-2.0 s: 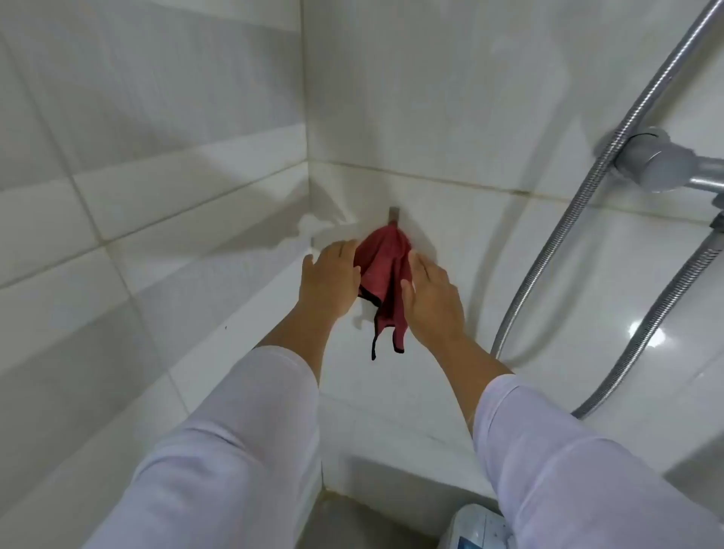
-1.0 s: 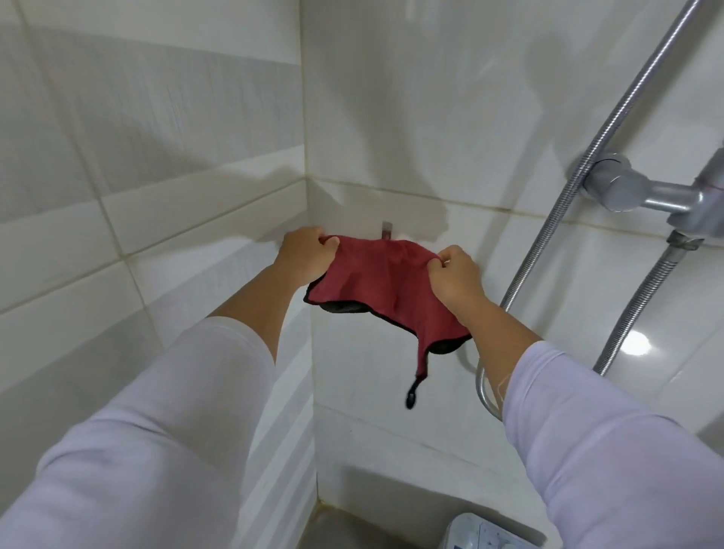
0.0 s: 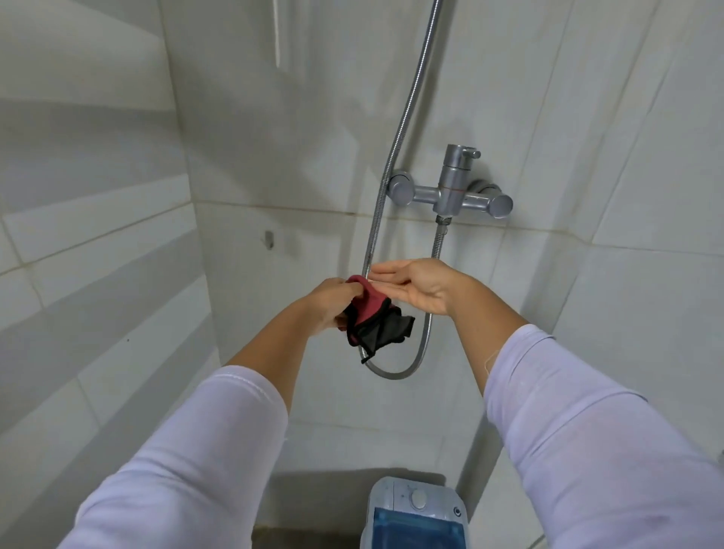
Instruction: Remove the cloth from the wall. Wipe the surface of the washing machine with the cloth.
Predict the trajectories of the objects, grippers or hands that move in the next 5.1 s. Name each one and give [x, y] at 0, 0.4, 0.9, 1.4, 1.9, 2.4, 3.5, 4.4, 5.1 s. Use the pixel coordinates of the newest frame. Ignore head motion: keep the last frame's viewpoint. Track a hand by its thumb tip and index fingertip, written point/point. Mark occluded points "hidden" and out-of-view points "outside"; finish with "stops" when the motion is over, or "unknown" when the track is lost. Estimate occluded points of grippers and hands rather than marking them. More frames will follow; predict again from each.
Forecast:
red cloth with black trim: [373, 315] [444, 349] [509, 380] [480, 438] [462, 498] outside [452, 496] [464, 514] [453, 503]
left hand: [363, 294]/[367, 301] [445, 293]/[467, 323] [510, 366]/[497, 378] [481, 434]/[481, 432] [454, 500]/[448, 485] [439, 547]/[431, 527] [404, 544]/[414, 492] [404, 547]/[413, 502] [403, 545]/[414, 499]
right hand: [389, 287]/[374, 276] [446, 308]/[441, 325] [519, 378]/[505, 363] [488, 430]/[477, 432] [459, 490]/[458, 485] [483, 544]/[489, 528] [456, 503]/[450, 487] [467, 513]/[456, 504] [458, 508]/[446, 493]

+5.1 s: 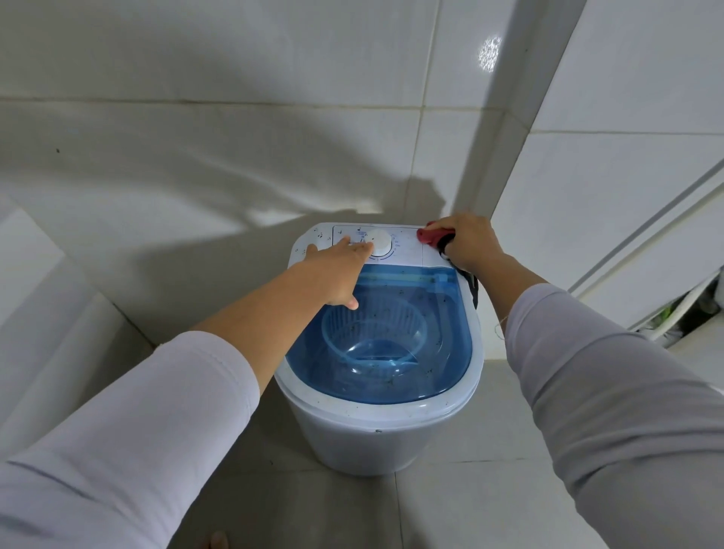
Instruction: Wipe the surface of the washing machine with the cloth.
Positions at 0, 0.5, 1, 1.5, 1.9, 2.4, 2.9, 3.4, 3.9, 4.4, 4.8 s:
red cloth with black trim: [439, 240] [453, 256] [462, 275] [477, 311] [488, 354] [490, 345] [482, 371] [436, 430] [377, 437] [336, 431] [414, 382]
left hand: [350, 306]/[368, 241] [350, 306]/[368, 242] [350, 305]/[368, 242] [351, 299]/[364, 238] [354, 317]/[364, 263] [364, 385]/[359, 300] [363, 409]/[360, 302] [364, 412]/[350, 308] [324, 414]/[299, 320] [330, 411]/[288, 316] [342, 420]/[253, 345]
right hand: [449, 242]/[426, 229] [449, 247]/[445, 249] [459, 270]/[446, 264] [465, 297]/[455, 295] [477, 342]/[466, 339] [499, 336]/[481, 324] [483, 359]/[471, 349] [445, 427]/[432, 417] [384, 449]/[374, 418] [339, 440]/[327, 410] [413, 386]/[382, 381]

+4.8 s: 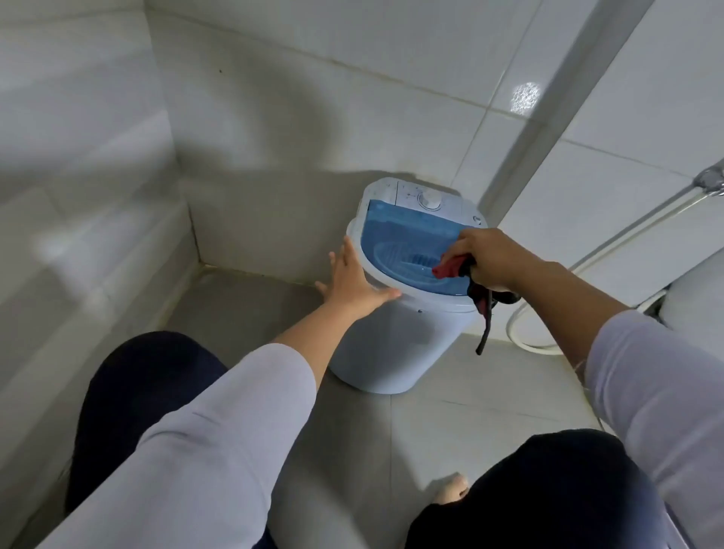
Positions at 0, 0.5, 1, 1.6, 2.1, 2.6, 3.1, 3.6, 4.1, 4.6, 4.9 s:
red cloth with black trim: [462, 269] [413, 264] [403, 280] [372, 251] [372, 226] [360, 244] [358, 220] [378, 183] [363, 207] [368, 194] [374, 187]
left hand: [403, 292]/[346, 235] [415, 291]/[343, 249] [418, 292]/[343, 247] [416, 292]/[342, 248] [387, 266]/[325, 229] [387, 274]/[333, 239] [388, 275]/[337, 233] [370, 238]/[327, 208] [367, 232]/[336, 202] stops
right hand: [460, 271]/[438, 268] [431, 258]/[396, 267] [424, 280]/[392, 285] [378, 246]/[354, 251] [389, 217]/[361, 218] [369, 245]/[353, 245] [372, 215]/[352, 212] [384, 184]/[371, 176] [372, 214]/[355, 212] [384, 202]/[362, 194] [388, 191]/[369, 182]

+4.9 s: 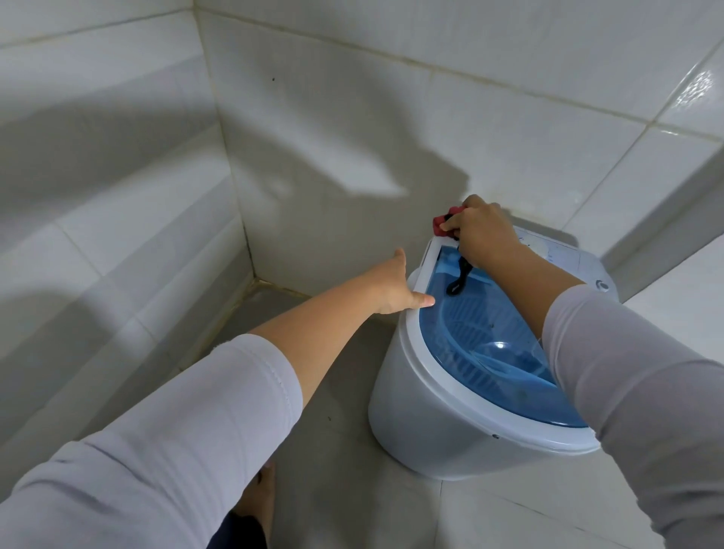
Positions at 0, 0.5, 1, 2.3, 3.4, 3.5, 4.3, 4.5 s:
red cloth with black trim: [449, 225] [461, 215] [546, 201] [489, 238] [507, 227] [508, 229] [564, 251] [564, 263]
right hand: [467, 234]/[444, 218] [478, 221]/[464, 206] [552, 189]/[534, 179] [506, 244]/[481, 231] [533, 224]/[487, 220] [535, 229]/[491, 223] [584, 254]/[553, 237] [584, 270]/[554, 253]

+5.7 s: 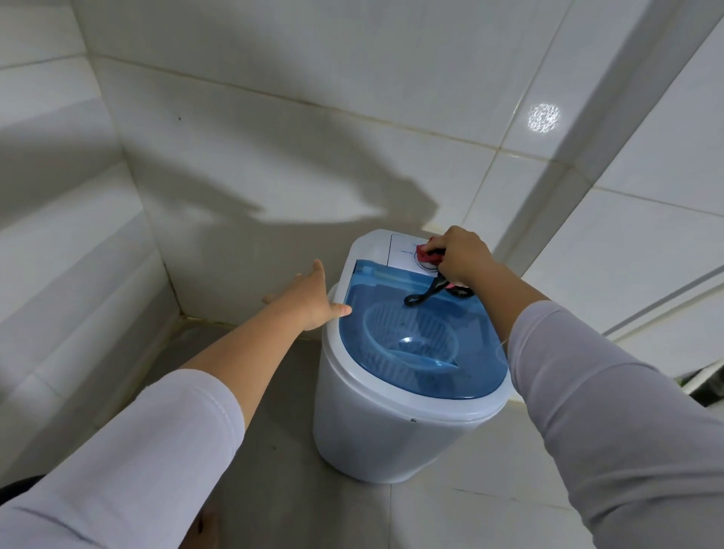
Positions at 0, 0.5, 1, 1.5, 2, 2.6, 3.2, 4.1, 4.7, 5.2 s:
red cloth with black trim: [432, 256] [380, 232] [355, 270] [355, 267] [359, 264] [386, 269] [449, 283] [360, 267] [360, 286] [410, 296]
left hand: [349, 305]/[313, 256] [349, 305]/[312, 257] [349, 312]/[309, 259] [353, 326]/[315, 267] [352, 323]/[314, 267] [352, 323]/[313, 267] [351, 322]/[311, 267] [347, 336]/[306, 273] stops
right hand: [444, 261]/[422, 249] [398, 234]/[373, 212] [343, 263]/[350, 248] [362, 267]/[357, 247] [369, 268]/[373, 249] [405, 276]/[405, 259] [468, 293]/[468, 278] [369, 265]/[358, 254] [376, 286]/[354, 281] [427, 295]/[408, 289]

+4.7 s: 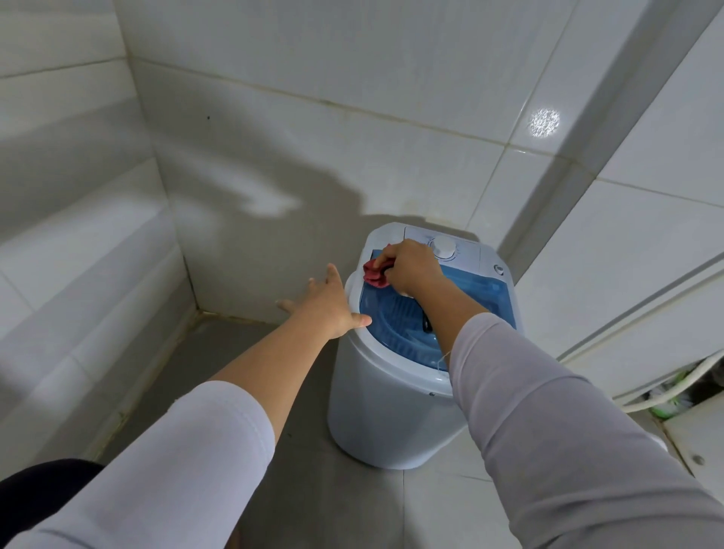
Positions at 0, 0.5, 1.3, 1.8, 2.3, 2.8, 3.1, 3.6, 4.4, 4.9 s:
red cloth with black trim: [378, 273] [425, 282] [515, 300] [394, 277] [396, 290] [434, 297] [463, 304] [508, 318] [376, 298] [400, 303]
left hand: [369, 317]/[328, 261] [370, 317]/[329, 262] [370, 315]/[357, 272] [368, 314]/[354, 275] [369, 315]/[354, 276] [369, 315]/[354, 276] [369, 315]/[354, 276] [365, 315]/[350, 277] [377, 336]/[351, 284] [376, 336]/[350, 286]
right hand: [393, 273]/[372, 268] [441, 280]/[422, 276] [511, 298]/[509, 293] [409, 271]/[387, 266] [409, 285]/[386, 280] [451, 293]/[424, 288] [480, 301]/[454, 294] [517, 321]/[496, 312] [384, 290]/[363, 287] [415, 297]/[390, 295]

